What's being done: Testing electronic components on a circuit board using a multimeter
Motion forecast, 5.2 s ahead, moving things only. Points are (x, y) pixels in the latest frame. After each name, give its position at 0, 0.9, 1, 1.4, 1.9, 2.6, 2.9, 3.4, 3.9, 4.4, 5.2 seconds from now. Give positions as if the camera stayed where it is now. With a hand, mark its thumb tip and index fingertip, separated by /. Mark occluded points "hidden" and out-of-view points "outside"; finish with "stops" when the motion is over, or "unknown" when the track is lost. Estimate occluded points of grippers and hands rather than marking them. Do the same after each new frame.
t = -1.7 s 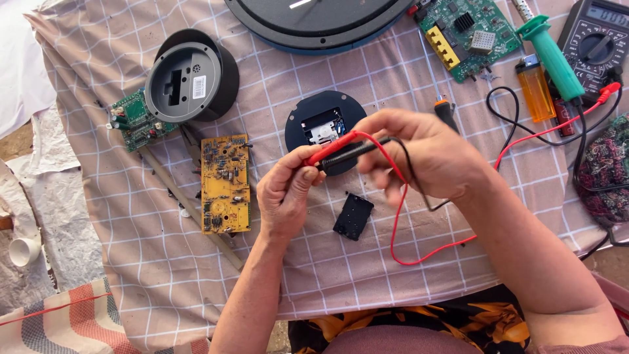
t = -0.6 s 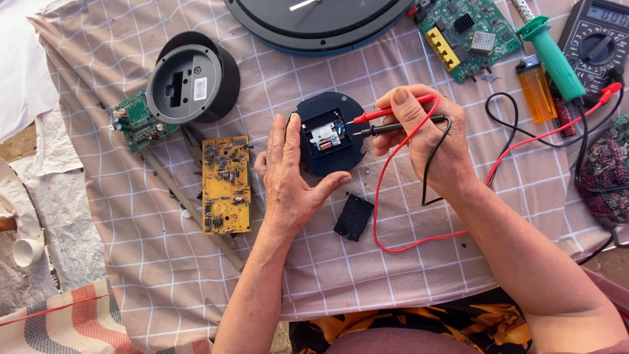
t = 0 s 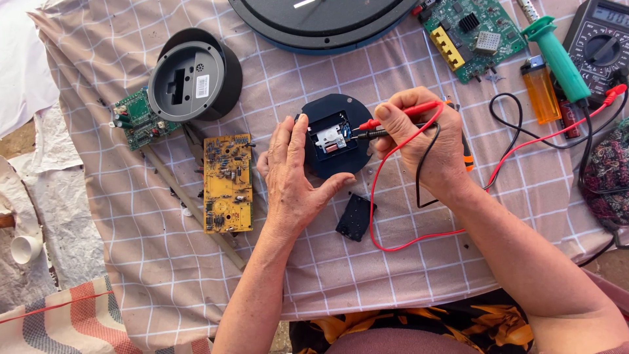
red multimeter probe: (393, 117) (389, 115) (388, 116) (383, 120) stops
right hand: (380, 106)/(387, 113) (397, 95)/(396, 106) (397, 96)/(394, 110) (389, 103)/(387, 113) (385, 106)/(385, 113) (388, 103)/(388, 112) (384, 108)/(383, 113) (391, 100)/(387, 114) (383, 105)/(380, 114) (391, 100)/(389, 111) (386, 104)/(387, 112)

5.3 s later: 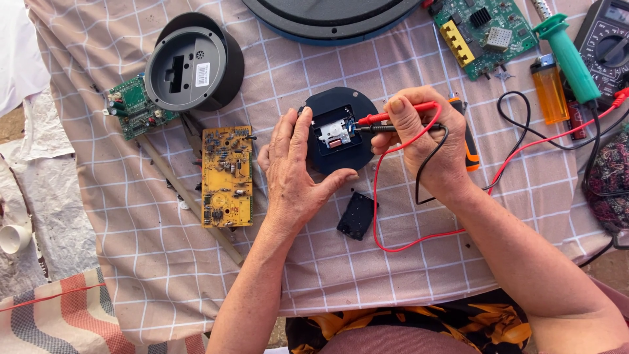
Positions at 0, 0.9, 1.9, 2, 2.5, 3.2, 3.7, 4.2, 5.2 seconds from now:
black multimeter probe: (391, 128) (391, 129) (385, 134) (383, 136) (379, 136) (381, 136) (380, 136) (383, 134) (388, 129)
left hand: (353, 173)/(307, 113) (354, 174)/(307, 113) (353, 173)/(307, 111) (354, 173)/(307, 112) (354, 172)/(308, 112) (354, 172)/(306, 112) (354, 172)/(307, 111) (338, 154)/(310, 114) (338, 154)/(315, 116)
right hand: (393, 100)/(393, 108) (395, 100)/(391, 110) (389, 111)/(389, 118) (386, 117)/(387, 121) (379, 125)/(379, 126) (389, 119)/(389, 123) (383, 122)/(381, 124) (385, 114)/(387, 119) (393, 107)/(391, 113)

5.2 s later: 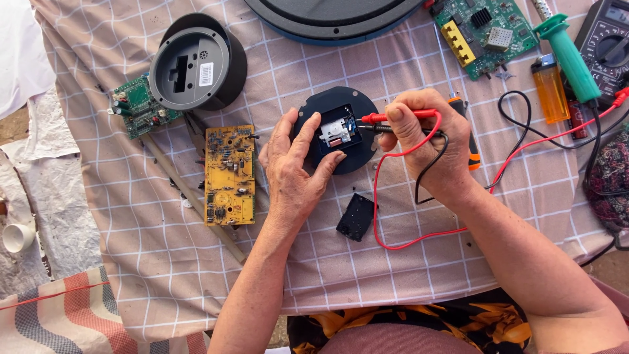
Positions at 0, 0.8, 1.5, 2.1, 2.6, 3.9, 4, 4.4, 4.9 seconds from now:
red multimeter probe: (391, 116) (389, 119) (418, 80) (404, 96) (396, 103) (504, 86) (501, 88) (498, 102) (491, 96)
black multimeter probe: (389, 129) (381, 131) (417, 97) (409, 110) (400, 115) (497, 95) (492, 97) (491, 112) (493, 111)
left hand: (339, 154)/(317, 116) (339, 154)/(315, 117) (343, 152)/(317, 113) (347, 149)/(320, 109) (346, 152)/(318, 113) (293, 123)/(277, 97) (275, 120)/(260, 92) (237, 138)/(226, 104) (317, 201)/(304, 176)
right hand: (393, 107)/(392, 113) (385, 115)/(385, 119) (426, 68)/(428, 76) (421, 72)/(409, 90) (408, 78)/(402, 95) (513, 86)/(522, 78) (503, 96)/(525, 82) (517, 137)/(539, 93) (515, 122)/(524, 112)

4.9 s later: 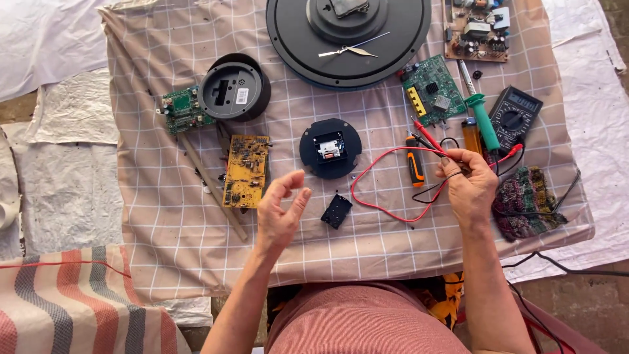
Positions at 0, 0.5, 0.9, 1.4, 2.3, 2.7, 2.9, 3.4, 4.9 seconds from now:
red multimeter probe: (429, 138) (421, 171) (354, 192) (321, 204) (307, 194) (305, 193) (298, 195) (337, 219) (297, 157)
black multimeter probe: (430, 148) (417, 174) (379, 225) (343, 208) (319, 205) hidden hidden hidden (373, 224)
small black rectangular plastic cover: (336, 211) hidden hidden hidden (332, 219) (314, 228) (302, 234) hidden (297, 240)
left hand: (309, 190)/(302, 173) (356, 200)/(365, 191) (372, 225)/(388, 213) (338, 212)/(345, 200) (311, 213)/(315, 204) (308, 216)/(312, 207) (296, 214)/(298, 203) (313, 221)/(311, 212) (283, 165)/(283, 158)
right hand: (443, 157)/(449, 151) (422, 193)/(426, 190) (393, 244)/(383, 245) (381, 209)/(377, 202) (313, 242)/(315, 219) (308, 243)/(303, 240) (303, 247)/(297, 247) (337, 231)/(335, 213) (377, 215)/(374, 202)

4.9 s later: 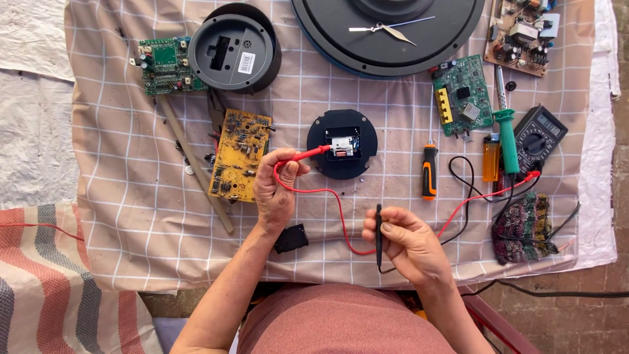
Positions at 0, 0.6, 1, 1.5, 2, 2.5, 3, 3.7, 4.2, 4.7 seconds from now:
black multimeter probe: (378, 236) (387, 263) (416, 188) (404, 135) (395, 149) (392, 151) (393, 150) (395, 152) (398, 150) (392, 150)
right hand: (385, 227)/(383, 212) (389, 263)/(370, 247) (406, 196)/(401, 171) (410, 128)/(399, 131) (386, 141)/(385, 144) (383, 141)/(384, 147) (383, 141)/(384, 146) (385, 142)/(383, 147) (387, 143)/(385, 146) (380, 141)/(382, 145)

